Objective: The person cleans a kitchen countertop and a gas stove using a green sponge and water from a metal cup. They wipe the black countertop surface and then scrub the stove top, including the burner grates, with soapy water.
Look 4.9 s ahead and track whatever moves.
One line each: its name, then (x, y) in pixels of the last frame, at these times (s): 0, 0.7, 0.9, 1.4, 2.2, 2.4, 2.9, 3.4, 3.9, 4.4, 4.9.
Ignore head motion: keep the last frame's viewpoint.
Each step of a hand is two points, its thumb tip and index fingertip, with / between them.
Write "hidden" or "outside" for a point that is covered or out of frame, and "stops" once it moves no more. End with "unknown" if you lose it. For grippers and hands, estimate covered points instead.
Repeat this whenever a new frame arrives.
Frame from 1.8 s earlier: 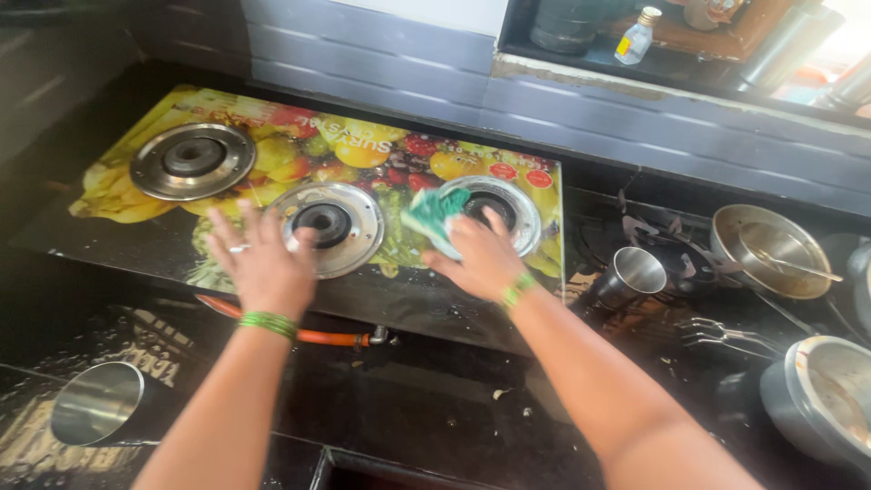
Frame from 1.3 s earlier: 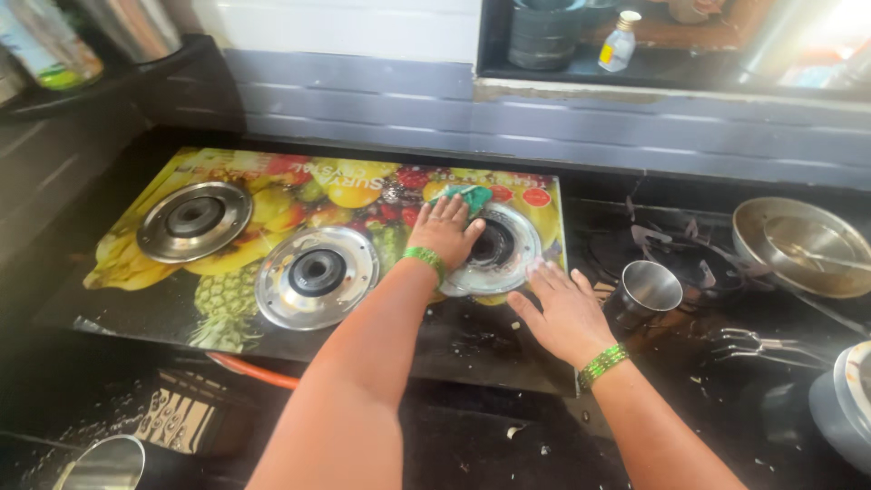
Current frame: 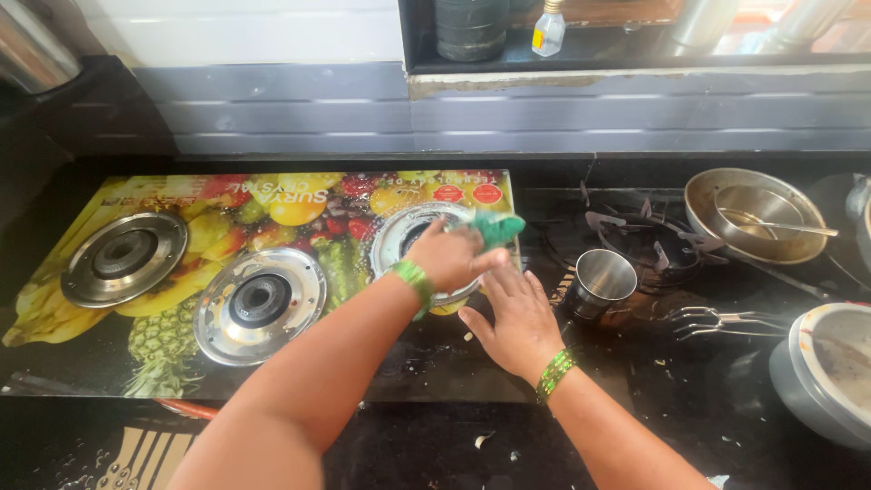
green sponge: (495, 229) (407, 205) (389, 256) (431, 271) (390, 232) (390, 222) (386, 221) (407, 201) (408, 199) (407, 199) (418, 196)
left hand: (508, 260)/(476, 238) (437, 242)/(403, 211) (422, 315)/(391, 266) (469, 339)/(426, 283) (431, 286)/(393, 243) (426, 273)/(396, 235) (412, 262)/(391, 237) (406, 217)/(405, 213) (413, 217)/(406, 213) (433, 235)/(405, 212) (445, 221)/(415, 210)
right hand: (464, 313)/(484, 274) (461, 315)/(483, 271) (461, 314)/(483, 270) (485, 303)/(505, 259) (483, 302)/(504, 258) (482, 303)/(505, 258) (472, 305)/(493, 260) (443, 233)/(444, 214) (442, 232)/(449, 226) (474, 316)/(497, 278) (472, 312)/(498, 270)

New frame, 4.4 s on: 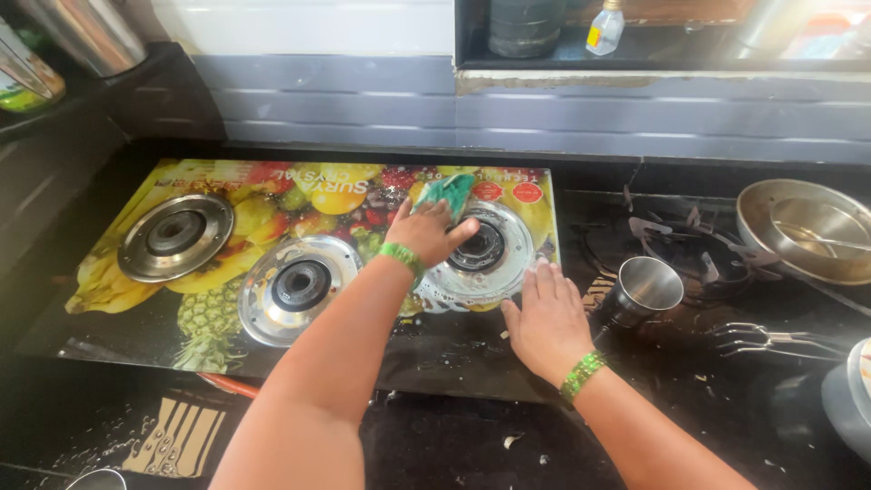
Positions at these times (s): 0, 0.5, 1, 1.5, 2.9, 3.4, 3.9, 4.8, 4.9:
green sponge: (446, 193) (457, 191) (500, 192) (480, 179) (445, 286) (449, 287) (492, 273) (454, 202) (477, 211)
left hand: (471, 229)/(442, 206) (483, 216)/(452, 205) (522, 213)/(497, 216) (487, 202)/(472, 210) (384, 280)/(359, 251) (382, 275)/(355, 244) (383, 275)/(358, 244) stops
right hand: (507, 309)/(532, 274) (505, 305)/(533, 266) (516, 290)/(547, 241) (478, 198)/(466, 202) (452, 284)/(444, 287) (448, 295)/(443, 280) (448, 320)/(464, 279) (437, 230)/(459, 211) (457, 238)/(486, 219)

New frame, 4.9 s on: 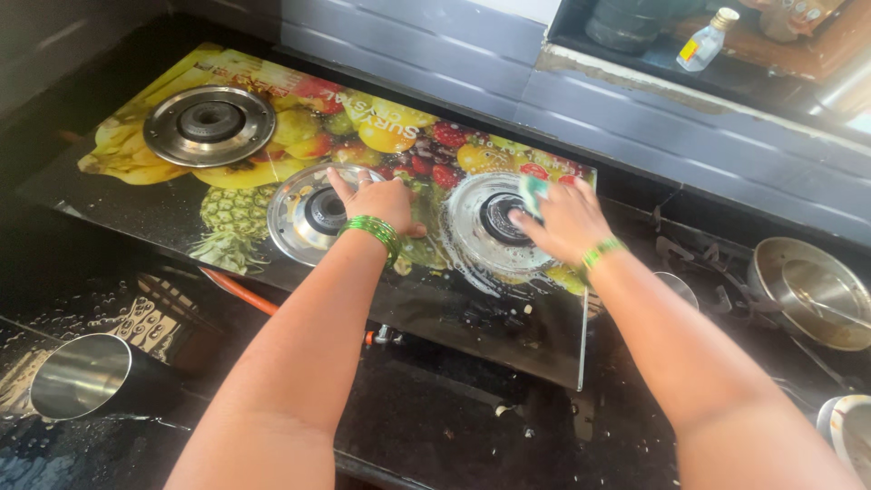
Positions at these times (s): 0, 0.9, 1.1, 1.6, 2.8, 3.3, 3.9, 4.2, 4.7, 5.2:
green sponge: (535, 195) (493, 256) (462, 189) (493, 250) (331, 239) (309, 195) (307, 186) (371, 252) (352, 257) (352, 157)
left hand: (425, 234)/(409, 198) (428, 236)/(403, 196) (426, 237)/(411, 200) (427, 237)/(410, 198) (288, 218)/(280, 192) (285, 226)/(265, 192) (282, 222)/(275, 195) (281, 227)/(267, 193) (271, 224)/(259, 192) (270, 224)/(260, 192)
right hand: (511, 215)/(537, 206) (473, 293)/(500, 258) (443, 222)/(475, 204) (467, 288)/(494, 257) (323, 299)/(334, 253) (313, 247)/(314, 229) (316, 225)/(310, 209) (371, 283)/(364, 256) (354, 284)/(341, 256) (338, 189)/(332, 180)

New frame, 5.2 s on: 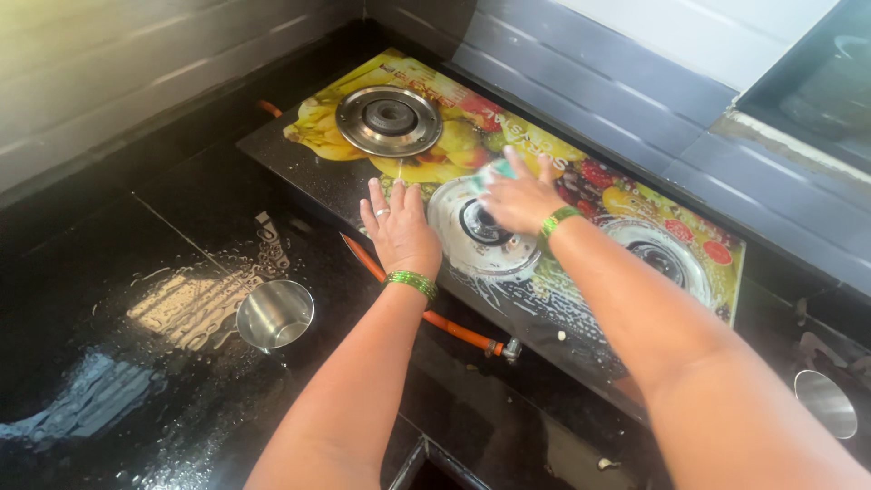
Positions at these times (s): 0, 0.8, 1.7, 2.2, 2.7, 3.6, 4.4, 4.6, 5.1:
green sponge: (498, 173) (503, 176) (517, 178) (547, 196) (551, 233) (449, 215) (489, 244) (541, 247) (500, 257)
left hand: (415, 216)/(415, 186) (500, 209)/(499, 195) (546, 190)/(519, 198) (574, 242)/(536, 211) (586, 301)/(537, 240) (498, 278)/(436, 228) (540, 314)/(477, 258) (600, 338)/(524, 257) (558, 345)/(483, 261)
right hand: (479, 199)/(472, 190) (505, 204)/(498, 199) (521, 204)/(517, 202) (528, 253)/(527, 221) (533, 291)/(528, 246) (442, 281)/(431, 247) (487, 295)/(475, 262) (535, 303)/(526, 269) (487, 316)/(477, 276)

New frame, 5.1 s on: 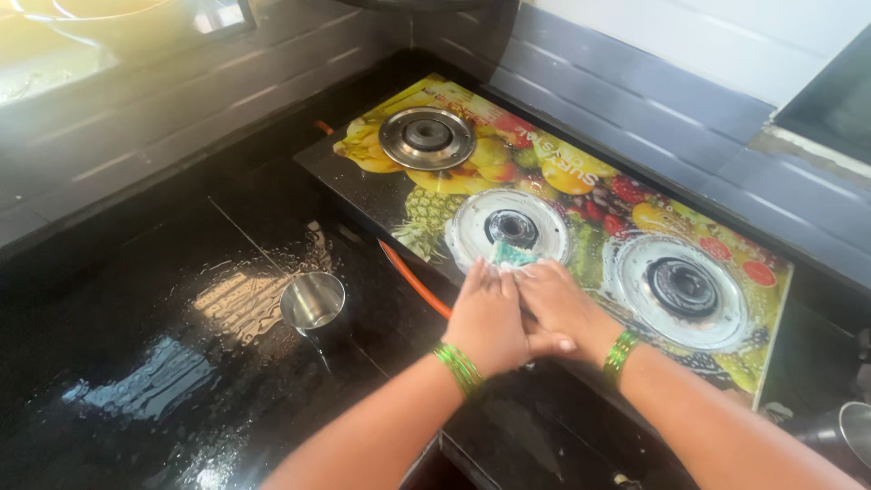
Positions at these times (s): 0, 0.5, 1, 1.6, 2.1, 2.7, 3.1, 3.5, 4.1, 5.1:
green sponge: (513, 257) (488, 176) (532, 237) (518, 178) (500, 243) (474, 192) (473, 204) (471, 195) (550, 206) (566, 232)
left hand: (567, 342)/(498, 262) (541, 216)/(491, 197) (579, 316)/(520, 252) (561, 213)/(513, 202) (552, 309)/(494, 263) (507, 240)/(459, 219) (460, 260)/(435, 219) (457, 252)/(452, 229) (546, 243)/(538, 231) (555, 304)/(549, 249)
right hand: (500, 313)/(492, 276) (488, 230)/(477, 196) (521, 308)/(510, 259) (503, 226)/(496, 198) (493, 314)/(477, 261) (465, 232)/(467, 207) (460, 229)/(478, 216) (476, 228)/(471, 214) (545, 237)/(536, 218) (556, 262)/(545, 242)

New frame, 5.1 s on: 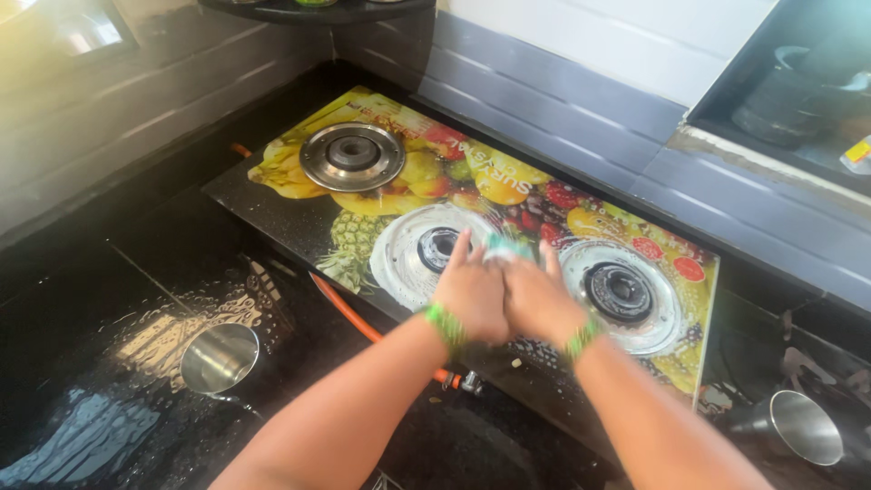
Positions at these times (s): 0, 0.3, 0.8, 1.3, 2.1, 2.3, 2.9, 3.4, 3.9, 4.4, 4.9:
green sponge: (506, 248) (509, 241) (452, 193) (442, 273) (431, 203) (417, 206) (355, 243) (331, 193) (344, 159) (351, 160) (290, 133)
left hand: (501, 325)/(492, 266) (520, 328)/(498, 258) (482, 274)/(450, 208) (476, 385)/(442, 295) (466, 292)/(430, 232) (423, 306)/(387, 259) (374, 285)/(366, 273) (364, 207)/(333, 198) (381, 190)/(354, 190) (397, 182)/(363, 196) (341, 146)/(315, 154)
right hand: (500, 279)/(488, 258) (497, 283)/(488, 259) (444, 226)/(438, 204) (443, 324)/(427, 301) (428, 243)/(418, 226) (389, 264)/(391, 259) (380, 263)/(374, 233) (335, 219)/(338, 193) (355, 196)/(357, 174) (368, 201)/(365, 177) (318, 171)/(314, 146)

